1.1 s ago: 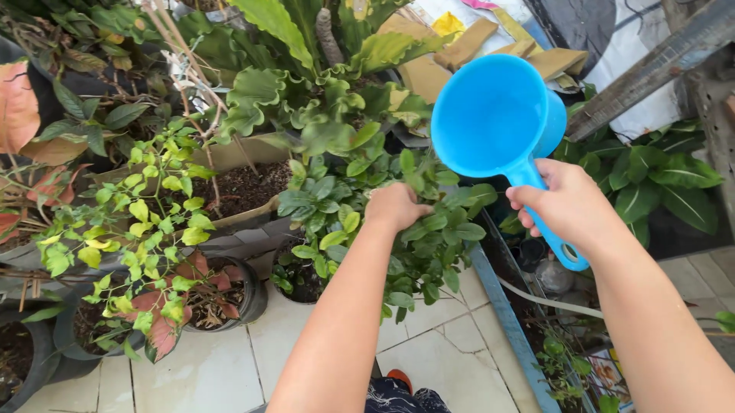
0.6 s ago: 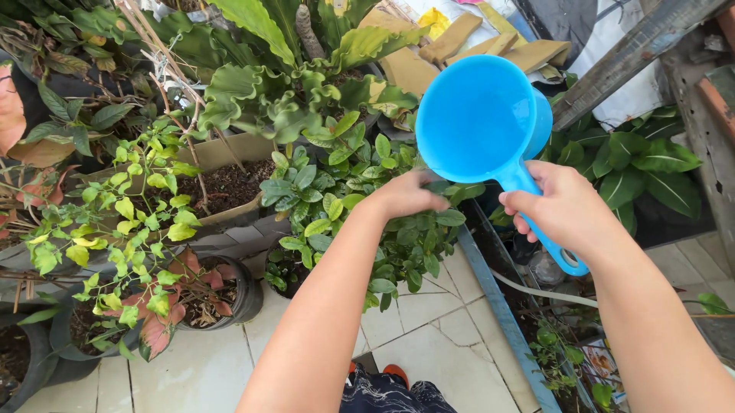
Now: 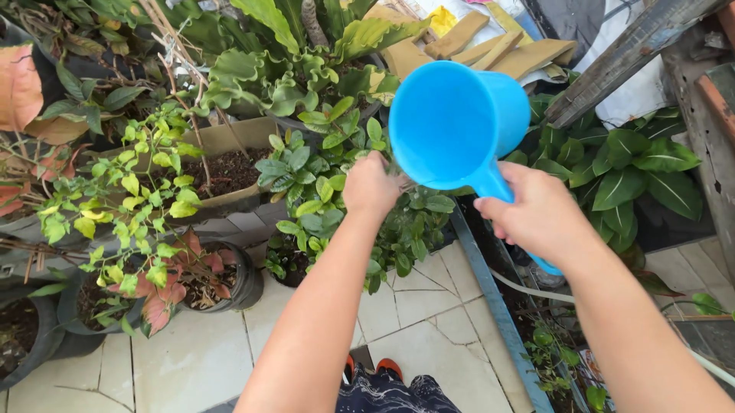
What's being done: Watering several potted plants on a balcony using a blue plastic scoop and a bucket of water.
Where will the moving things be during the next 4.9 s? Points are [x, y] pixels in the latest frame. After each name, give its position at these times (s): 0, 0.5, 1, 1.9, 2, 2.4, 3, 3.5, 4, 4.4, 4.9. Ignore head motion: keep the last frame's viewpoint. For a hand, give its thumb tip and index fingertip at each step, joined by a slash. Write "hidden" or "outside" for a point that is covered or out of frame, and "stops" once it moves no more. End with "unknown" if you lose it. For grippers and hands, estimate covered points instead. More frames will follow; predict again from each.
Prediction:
blue plastic scoop: [462, 142] [453, 137] [393, 133] [221, 254] [236, 261] [292, 296] [330, 263] [329, 249] [316, 234] [308, 224] [300, 222]
left hand: [409, 178]/[382, 169] [403, 180]/[393, 175] [313, 161]/[315, 162] [223, 286]/[234, 281] [222, 293]/[234, 290] [254, 307]/[262, 302] [316, 268]/[320, 264] [312, 254]/[314, 257] [306, 239]/[311, 238] [298, 235]/[302, 231] [292, 235]/[298, 229]
right hand: [476, 203]/[480, 201] [473, 196]/[478, 194] [430, 192]/[427, 194] [235, 293]/[240, 295] [249, 299]/[252, 301] [296, 327]/[298, 327] [330, 297]/[332, 293] [328, 282]/[330, 274] [319, 265]/[320, 256] [315, 256]/[316, 241] [310, 251]/[311, 232]

